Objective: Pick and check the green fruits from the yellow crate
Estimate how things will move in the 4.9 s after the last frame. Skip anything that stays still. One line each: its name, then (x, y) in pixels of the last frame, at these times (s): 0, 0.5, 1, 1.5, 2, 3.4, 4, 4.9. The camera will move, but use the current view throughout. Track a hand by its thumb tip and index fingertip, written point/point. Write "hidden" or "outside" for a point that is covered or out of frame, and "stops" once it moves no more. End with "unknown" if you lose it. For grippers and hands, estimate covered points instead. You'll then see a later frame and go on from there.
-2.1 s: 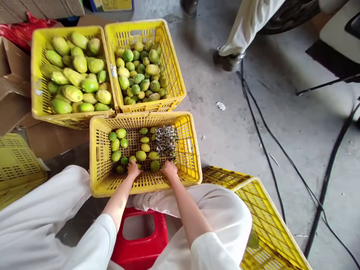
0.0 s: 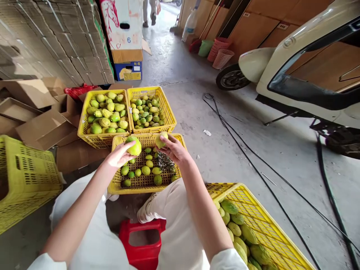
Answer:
small light green fruit: (161, 140) (153, 139) (157, 139) (155, 138) (154, 140) (152, 141) (149, 143) (149, 142)
left hand: (135, 143)/(136, 142) (134, 137)/(133, 136) (139, 138)/(137, 141) (132, 131)/(130, 133) (129, 135)/(133, 134) (139, 138)/(137, 140) stops
right hand: (155, 135)/(159, 135) (151, 138)/(153, 136) (154, 136)/(155, 136) (154, 135)/(153, 136) (152, 137)/(154, 136) (148, 138)/(150, 137) (148, 147)/(149, 142) (147, 142)/(147, 139)

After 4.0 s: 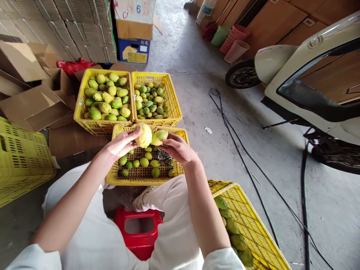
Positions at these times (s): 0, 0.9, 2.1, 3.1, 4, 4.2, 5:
left hand: (143, 131)/(141, 131) (146, 130)/(143, 131) (149, 135)/(147, 131) (154, 135)/(148, 134) (152, 132)/(147, 135) (153, 136)/(146, 136) (149, 132)/(146, 133)

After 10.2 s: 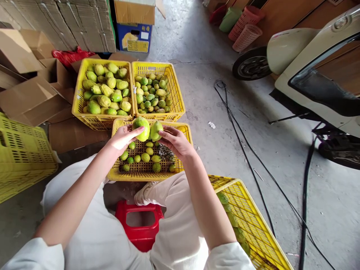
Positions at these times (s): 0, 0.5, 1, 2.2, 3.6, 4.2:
small light green fruit: (156, 130) (158, 131) (159, 131) (160, 131) (165, 130) (163, 128)
left hand: (150, 127)/(143, 126) (150, 126)/(144, 127) (145, 126)/(140, 125) (152, 132)/(148, 131) (137, 124)/(136, 124) (150, 127)/(142, 127)
right hand: (155, 134)/(158, 127) (154, 135)/(160, 127) (156, 132)/(157, 131) (160, 127)/(159, 128) (160, 127)/(163, 125) (162, 122)/(163, 124)

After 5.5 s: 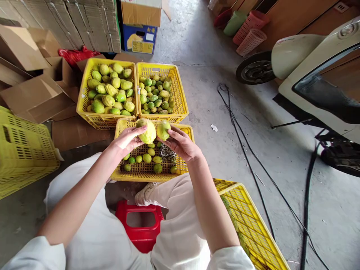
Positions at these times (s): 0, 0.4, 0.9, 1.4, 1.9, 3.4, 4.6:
large yellow-green fruit: (147, 131) (146, 130) (149, 129) (146, 132) (146, 132) (148, 133) (138, 146)
small light green fruit: (163, 130) (162, 130) (165, 128) (166, 130) (166, 131) (164, 129) (160, 146)
left hand: (152, 126)/(146, 128) (150, 123)/(145, 124) (147, 126)/(144, 125) (149, 123)/(145, 126) (142, 126)/(142, 124) (151, 128)/(145, 128) (140, 142)/(134, 143)
right hand: (166, 130)/(164, 127) (165, 129)/(165, 124) (168, 128)/(167, 126) (167, 128)/(165, 127) (165, 127)/(165, 127) (166, 129)/(166, 127) (156, 143)/(161, 144)

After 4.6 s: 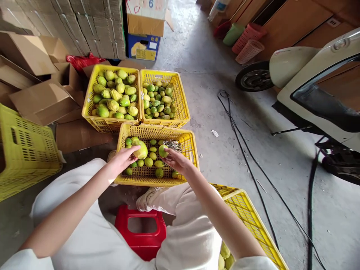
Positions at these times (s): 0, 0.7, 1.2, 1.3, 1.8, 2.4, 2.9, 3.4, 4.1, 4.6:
large yellow-green fruit: (140, 150) (132, 153) (92, 103) stops
oval yellow-green fruit: hidden hidden (128, 159) (128, 159) (128, 159) (128, 159) (129, 161) (146, 154) (156, 178) (154, 176)
small dark green fruit: (134, 164) (134, 164) (134, 164) (134, 164) (134, 164) (134, 164) (137, 166) (165, 155) (185, 182) (181, 186)
left hand: (144, 147)/(139, 148) (129, 149)/(125, 151) (80, 93)/(85, 101) (82, 101)/(84, 108) (127, 147)/(128, 149) (134, 171)/(134, 165) (130, 160)/(133, 159) (148, 155)/(144, 149) (152, 167)/(157, 164) (154, 166)/(156, 165)
right hand: (159, 148)/(164, 149) (146, 160)/(150, 159) (156, 193)/(153, 189) (158, 193)/(157, 189) (164, 178)/(165, 177) (140, 168)/(137, 164) (135, 170)/(135, 164) (166, 158)/(166, 151) (192, 184)/(181, 171) (188, 184)/(180, 177)

